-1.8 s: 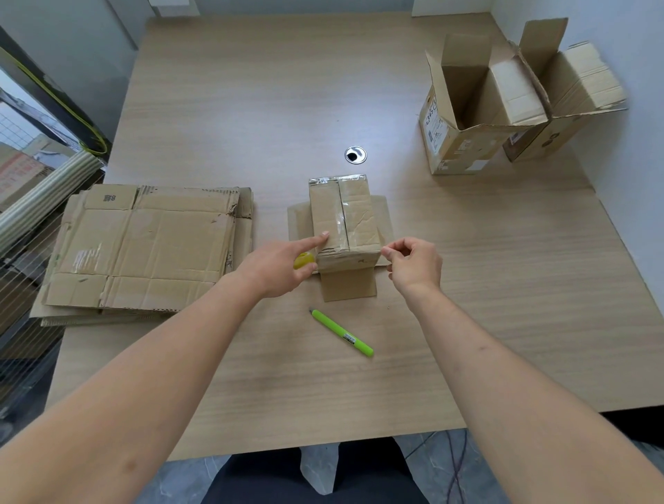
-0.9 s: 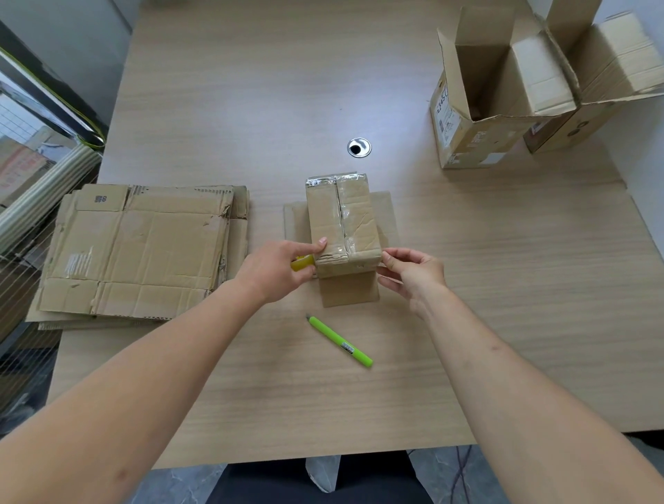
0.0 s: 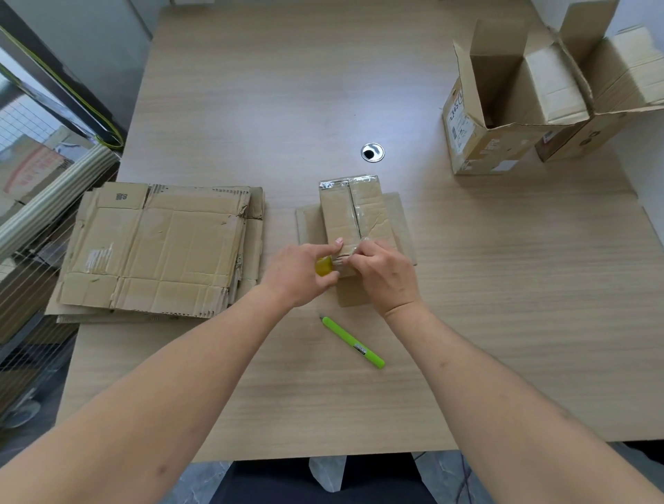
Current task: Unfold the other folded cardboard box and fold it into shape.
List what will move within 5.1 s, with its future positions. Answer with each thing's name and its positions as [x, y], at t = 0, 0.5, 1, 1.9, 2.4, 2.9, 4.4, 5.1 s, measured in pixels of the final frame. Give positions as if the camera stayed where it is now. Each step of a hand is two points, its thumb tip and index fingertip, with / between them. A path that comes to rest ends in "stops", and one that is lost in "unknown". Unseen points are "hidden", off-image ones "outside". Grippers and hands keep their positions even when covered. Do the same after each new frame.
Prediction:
small cardboard box printed COOLMAN: [356, 225] [358, 221] [357, 218] [357, 218] [357, 218] [357, 218] [354, 210] [356, 208]
yellow tape roll: [323, 266] [292, 265] [296, 264] [294, 264] [297, 262] [291, 262] [298, 264] [281, 258]
green utility knife: [353, 342] [353, 342] [351, 340] [338, 285] [337, 282] [340, 312] [337, 318] [337, 318]
left hand: [337, 269]/[342, 239] [312, 262]/[313, 250] [311, 257]/[310, 257] [309, 254]/[308, 258] [313, 254]/[312, 256] [307, 255]/[306, 258] [314, 254]/[306, 251] [296, 238]/[293, 241]
right hand: [354, 263]/[354, 270] [356, 263]/[360, 267] [332, 346]/[349, 327] [338, 296]/[346, 299] [333, 290]/[345, 295] [337, 316]/[353, 311] [324, 245]/[339, 231] [335, 235]/[342, 237]

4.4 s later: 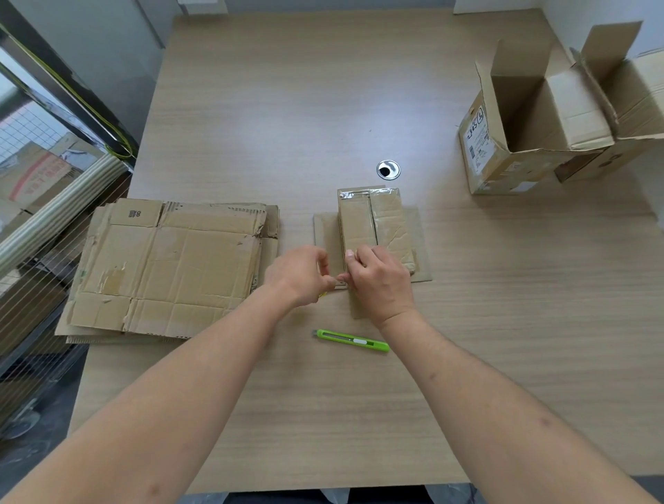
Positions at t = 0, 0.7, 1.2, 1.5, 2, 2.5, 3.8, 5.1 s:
small cardboard box printed COOLMAN: [375, 234] [378, 233] [382, 235] [382, 235] [382, 239] [408, 273] [418, 280] [429, 270]
yellow tape roll: [321, 292] [307, 284] [317, 286] [319, 278] [298, 305] [301, 291] [297, 288] [297, 288]
left hand: [333, 278]/[325, 275] [317, 263]/[314, 266] [329, 267]/[325, 270] [334, 276]/[329, 276] [306, 318]/[313, 292] [322, 310]/[323, 288] [392, 318]/[408, 311] [404, 277]/[417, 256]
right hand: [343, 269]/[358, 254] [354, 259]/[361, 260] [339, 271]/[335, 266] [341, 276]/[345, 285] [384, 289]/[375, 255] [432, 316]/[404, 296] [444, 314]/[446, 317] [475, 287]/[463, 242]

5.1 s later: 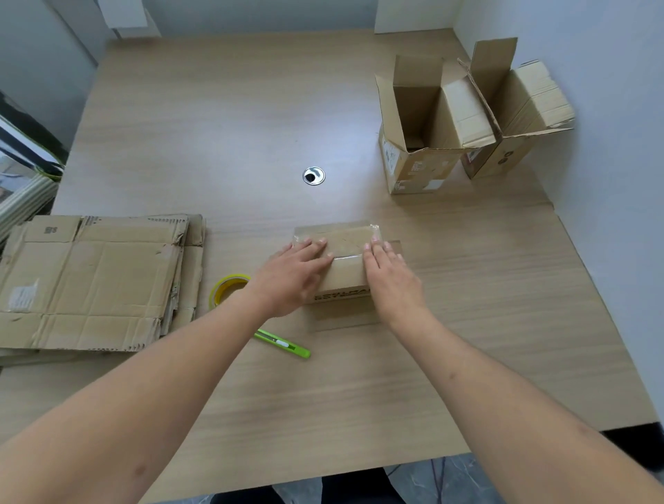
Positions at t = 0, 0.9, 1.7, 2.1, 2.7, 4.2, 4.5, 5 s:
small cardboard box printed COOLMAN: [340, 265] [324, 261] [322, 257] [320, 250] [323, 233] [330, 262] [368, 267] [522, 270]
left hand: [317, 273]/[331, 252] [311, 312]/[319, 284] [300, 299]/[310, 282] [279, 298]/[297, 262] [254, 270]/[261, 256] [304, 291]/[304, 253] [338, 290]/[340, 251] [500, 305]/[483, 249]
right hand: [384, 278]/[370, 237] [360, 292]/[359, 292] [351, 278]/[351, 294] [304, 295]/[335, 275] [330, 256]/[346, 241] [346, 298]/[374, 272] [392, 307]/[411, 278] [578, 309]/[585, 272]

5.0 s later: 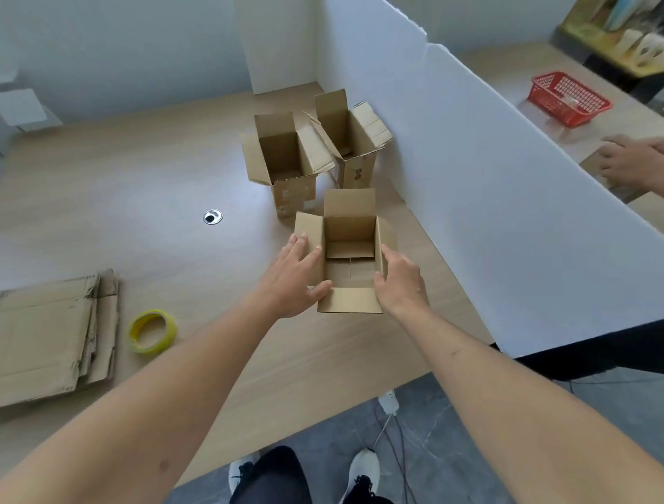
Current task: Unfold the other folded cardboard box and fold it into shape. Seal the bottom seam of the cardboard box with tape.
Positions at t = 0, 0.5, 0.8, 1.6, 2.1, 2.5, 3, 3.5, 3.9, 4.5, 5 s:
small cardboard box printed COOLMAN: [350, 253] [376, 231] [370, 221] [385, 211] stops
plain brown folding cardboard box: [36, 338] [36, 338] [36, 338] [36, 338] [36, 338] [36, 338] [36, 338] [36, 338] [49, 351] [31, 354] outside
left hand: [329, 280]/[317, 244] [358, 255]/[359, 225] [359, 240]/[362, 219] [372, 232]/[370, 210] [342, 246]/[329, 219] [227, 293]/[208, 266] [9, 376]/[1, 346] outside outside outside outside
right hand: [382, 270]/[386, 244] [408, 235]/[408, 214] [398, 220]/[397, 205] [392, 214]/[393, 202] [361, 232]/[356, 213] [253, 273]/[251, 256] [43, 354]/[64, 337] [42, 329]/[59, 315] [67, 321]/[77, 308] [5, 304]/[64, 278] outside

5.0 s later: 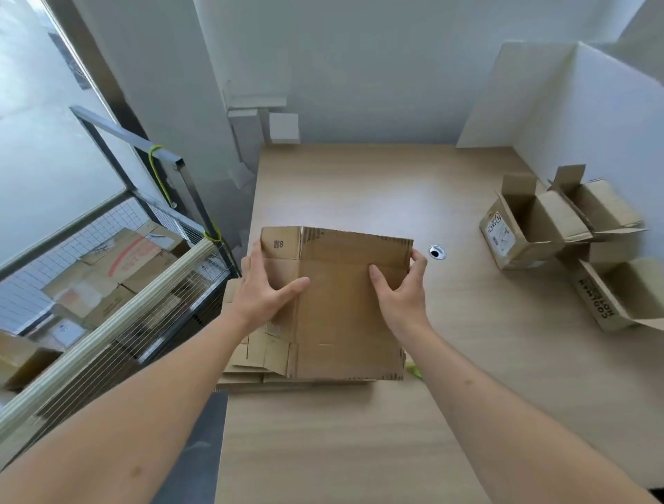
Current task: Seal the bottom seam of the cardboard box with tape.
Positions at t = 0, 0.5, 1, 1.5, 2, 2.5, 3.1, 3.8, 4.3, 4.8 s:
yellow tape roll: [404, 347] [404, 347] [404, 347] [404, 347] [404, 347] [404, 347] [404, 347] [404, 347] [403, 345] [414, 298]
plain brown folding cardboard box: [334, 303] [460, 289] [519, 308] [536, 311] [530, 305] [507, 319] [515, 337] [522, 334] [490, 322] [474, 330]
left hand: [309, 280]/[257, 237] [413, 317]/[413, 251] [472, 323]/[482, 232] [512, 334]/[533, 285] [527, 326]/[521, 281] [517, 340]/[513, 294] [518, 363]/[517, 315] [498, 349]/[463, 301] [418, 361]/[409, 360] [425, 304]/[420, 306]
right hand: [370, 267]/[401, 250] [490, 286]/[509, 277] [539, 278]/[573, 271] [579, 299]/[570, 279] [557, 288]/[557, 284] [548, 324]/[522, 345] [554, 341]/[552, 355] [525, 327]/[517, 314] [496, 313]/[490, 303] [480, 325]/[475, 312]

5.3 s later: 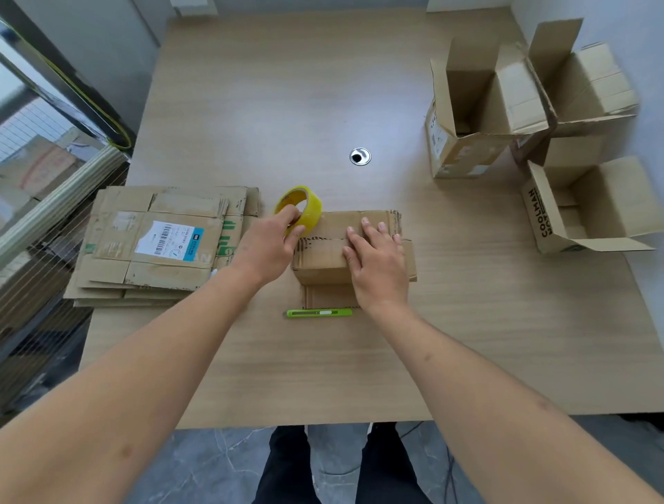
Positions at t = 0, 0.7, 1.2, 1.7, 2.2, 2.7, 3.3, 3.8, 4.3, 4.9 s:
yellow tape roll: [298, 210] [329, 231] [333, 235] [332, 238] [327, 242] [338, 242] [372, 239] stops
plain brown folding cardboard box: [345, 254] [352, 268] [349, 268] [349, 268] [351, 265] [356, 268] [368, 267] [365, 265] [364, 261] [352, 264]
left hand: [299, 226]/[297, 222] [330, 254]/[330, 250] [335, 263]/[341, 247] [331, 266]/[341, 247] [350, 263]/[342, 234] [342, 247]/[361, 207] [389, 248]/[396, 201] [386, 237]/[400, 190] stops
right hand: [348, 247]/[352, 232] [350, 263]/[360, 233] [346, 262]/[354, 254] [356, 259]/[353, 257] [360, 252]/[362, 258] [381, 245]/[390, 251] [425, 255]/[433, 257] [412, 252]/[422, 252] [390, 253]/[402, 257] [393, 252]/[384, 264]

